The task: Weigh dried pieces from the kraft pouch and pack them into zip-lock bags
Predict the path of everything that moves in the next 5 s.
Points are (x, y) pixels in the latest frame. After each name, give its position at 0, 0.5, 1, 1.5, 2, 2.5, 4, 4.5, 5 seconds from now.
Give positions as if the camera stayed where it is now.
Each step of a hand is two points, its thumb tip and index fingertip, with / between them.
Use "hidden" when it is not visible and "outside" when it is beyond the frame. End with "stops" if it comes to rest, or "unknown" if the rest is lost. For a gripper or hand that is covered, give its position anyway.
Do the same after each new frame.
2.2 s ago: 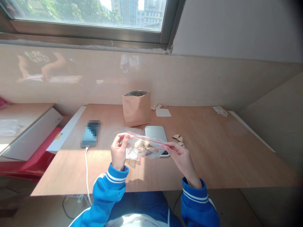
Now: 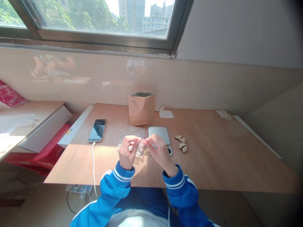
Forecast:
clear zip-lock bag of dried pieces: (143, 148) (146, 148) (144, 148) (145, 148) (142, 148) (142, 147) (148, 145) stops
left hand: (139, 141)/(139, 141) (142, 141)/(143, 141) (141, 141)/(143, 142) (142, 141)/(143, 141) (142, 140)/(140, 142) (139, 140)/(139, 142) (134, 135)/(133, 139) (134, 136)/(134, 140) (141, 140)/(142, 141)
right hand: (144, 141)/(146, 144) (146, 141)/(146, 143) (147, 139)/(146, 143) (150, 140)/(148, 146) (146, 140)/(144, 142) (146, 141)/(145, 144) (162, 139)/(161, 139) (164, 138)/(161, 139) (160, 138)/(162, 141)

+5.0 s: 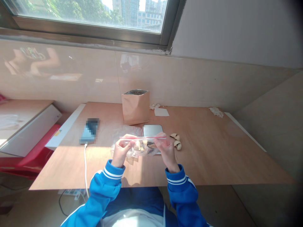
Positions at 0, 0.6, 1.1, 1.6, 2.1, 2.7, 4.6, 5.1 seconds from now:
clear zip-lock bag of dried pieces: (143, 146) (144, 147) (144, 148) (144, 150) (144, 145) (146, 145) (176, 125) (176, 125)
left hand: (135, 140)/(135, 141) (139, 141)/(139, 142) (141, 145)/(140, 144) (143, 145)/(142, 145) (143, 141)/(143, 141) (143, 141)/(142, 139) (99, 128)/(85, 128) (100, 128)/(84, 128)
right hand: (154, 138)/(156, 141) (151, 140)/(152, 143) (149, 145)/(148, 146) (146, 147)/(146, 147) (146, 141)/(147, 144) (152, 137)/(146, 139) (182, 125)/(186, 122) (174, 139)/(175, 134)

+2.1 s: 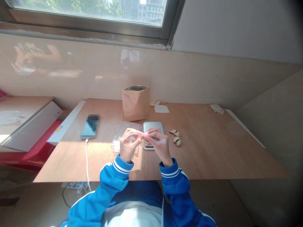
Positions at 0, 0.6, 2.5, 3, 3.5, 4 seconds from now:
clear zip-lock bag of dried pieces: (143, 140) (145, 140) (176, 122) stops
smartphone with white charging cable: (90, 126) (90, 126) (92, 124) (92, 126) (95, 142) hidden
small bunch of pale dried slices: (176, 137) (176, 137) (176, 137) (174, 134) (167, 127) (153, 126)
left hand: (143, 136)/(143, 137) (143, 136)/(142, 134) (100, 124)/(85, 124) (101, 124)/(85, 124) (93, 135)/(88, 138) unknown
right hand: (146, 136)/(146, 139) (151, 132)/(146, 134) (182, 121)/(186, 118) (173, 135)/(175, 130) (166, 129)/(167, 124) (151, 127)/(151, 120)

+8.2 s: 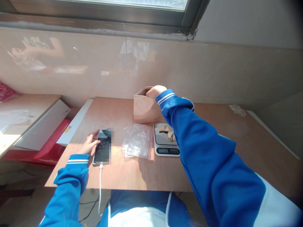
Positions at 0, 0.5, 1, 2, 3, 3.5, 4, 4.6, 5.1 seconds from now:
pale dried slice: hidden hidden (169, 77) (177, 132) (163, 135) stops
left hand: (101, 138)/(99, 130) (107, 139)/(99, 130) (106, 143)/(97, 131) (102, 137)/(97, 128) (98, 135)/(97, 129) (100, 139)/(98, 129) (105, 139)/(98, 130) (106, 144)/(97, 130) unknown
right hand: (147, 98)/(146, 99) (149, 99)/(146, 97) (171, 73)/(165, 74) (180, 132)/(176, 128) (168, 103)/(160, 100) (142, 91)/(140, 94) (147, 96)/(144, 99) (144, 97)/(144, 99) (146, 94)/(144, 98)

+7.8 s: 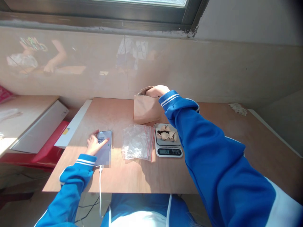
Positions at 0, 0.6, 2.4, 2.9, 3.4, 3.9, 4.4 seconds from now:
dark brown dried piece: hidden (151, 88) (174, 131) (173, 128) (172, 129) stops
left hand: (108, 138)/(98, 131) (107, 139)/(98, 131) (103, 139)/(98, 132) (99, 138)/(96, 131) (100, 141)/(97, 133) (96, 139)/(95, 132) (104, 140)/(96, 132)

